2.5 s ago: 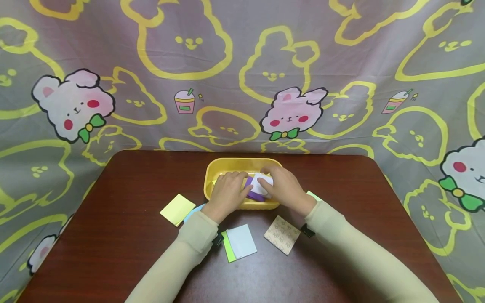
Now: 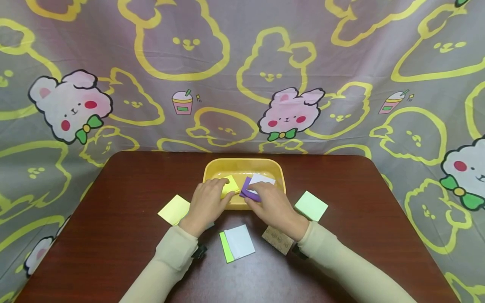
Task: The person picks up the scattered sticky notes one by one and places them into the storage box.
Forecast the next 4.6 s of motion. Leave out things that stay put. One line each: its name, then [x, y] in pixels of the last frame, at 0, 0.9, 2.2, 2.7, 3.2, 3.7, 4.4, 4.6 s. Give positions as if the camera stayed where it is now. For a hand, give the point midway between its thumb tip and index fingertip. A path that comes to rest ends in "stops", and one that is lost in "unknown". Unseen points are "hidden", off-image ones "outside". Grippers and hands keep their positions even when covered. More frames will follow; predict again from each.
left hand: [231, 188] [219, 187] [204, 188] [202, 189] [197, 190] [190, 191] [181, 193] [179, 195]
right hand: [245, 195] [238, 201] [227, 207] [226, 208] [223, 209] [221, 210] [215, 211] [214, 211]

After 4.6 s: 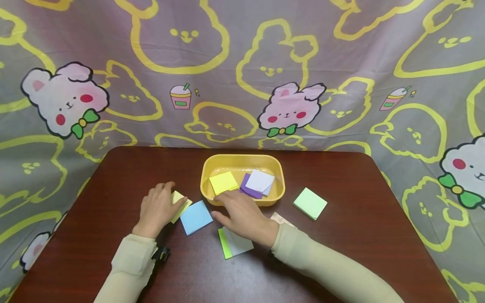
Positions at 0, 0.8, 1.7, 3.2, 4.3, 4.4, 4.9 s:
pale yellow sticky note pad: [175, 206] [175, 207] [176, 205] [176, 195] [176, 191] stops
left hand: [178, 192] [178, 205] [174, 195] [175, 183] [176, 179] stops
right hand: [213, 208] [207, 208] [206, 206] [203, 199] [197, 191] stops

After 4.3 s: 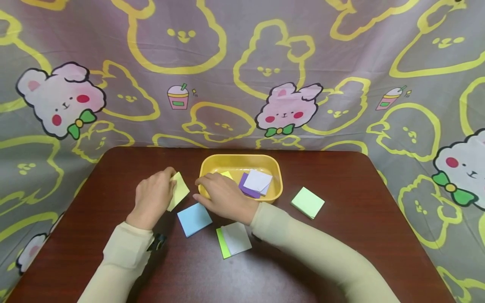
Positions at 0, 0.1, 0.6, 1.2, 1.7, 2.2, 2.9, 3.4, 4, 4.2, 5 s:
pale yellow sticky note pad: [174, 191] [174, 191] [174, 188] [176, 185] [177, 181] [181, 177] [187, 175] [192, 173] [196, 170] [199, 170] [208, 168]
left hand: [174, 179] [174, 178] [175, 176] [175, 174] [177, 170] [181, 166] [188, 164] [192, 162] [197, 160] [200, 159] [207, 157]
right hand: [194, 191] [193, 190] [192, 188] [193, 186] [197, 183] [201, 181] [204, 178] [207, 176] [212, 172] [215, 170] [223, 165]

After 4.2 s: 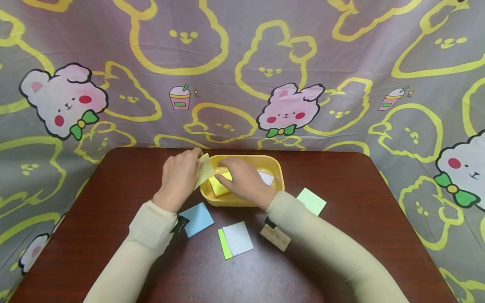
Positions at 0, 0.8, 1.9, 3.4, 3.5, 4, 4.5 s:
pale yellow sticky note pad: [201, 171] [209, 168] [218, 171] [224, 183] stops
left hand: [201, 160] [209, 158] [219, 159] [223, 176] [224, 177] [226, 181] [226, 182]
right hand: [216, 171] [224, 166] [230, 167] [234, 177] stops

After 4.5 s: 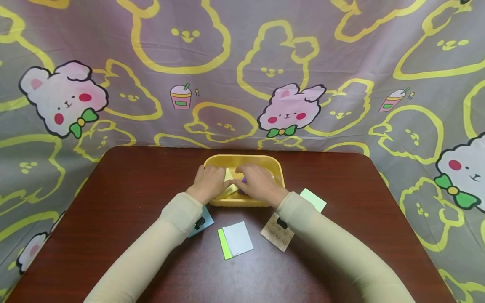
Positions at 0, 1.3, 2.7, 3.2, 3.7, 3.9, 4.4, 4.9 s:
left hand: [227, 182] [228, 177] [235, 181] [240, 183] [248, 186] [250, 187] [256, 192] [259, 195]
right hand: [234, 177] [235, 177] [244, 183] [247, 181] [253, 183] [256, 182] [262, 183] [269, 182]

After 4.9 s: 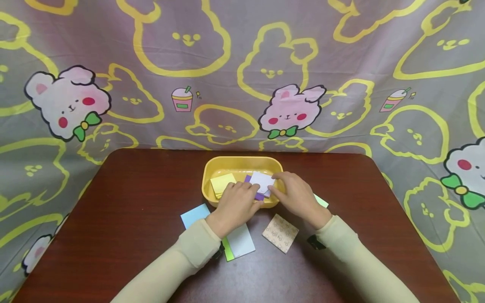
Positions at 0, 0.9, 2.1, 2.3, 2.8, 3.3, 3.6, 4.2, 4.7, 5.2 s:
left hand: [260, 196] [270, 200] [277, 209] [279, 209] [281, 210] [281, 210] [281, 209] [285, 209] stops
right hand: [270, 183] [287, 183] [304, 195] [305, 198] [308, 203] [308, 199] [309, 194] [307, 193] stops

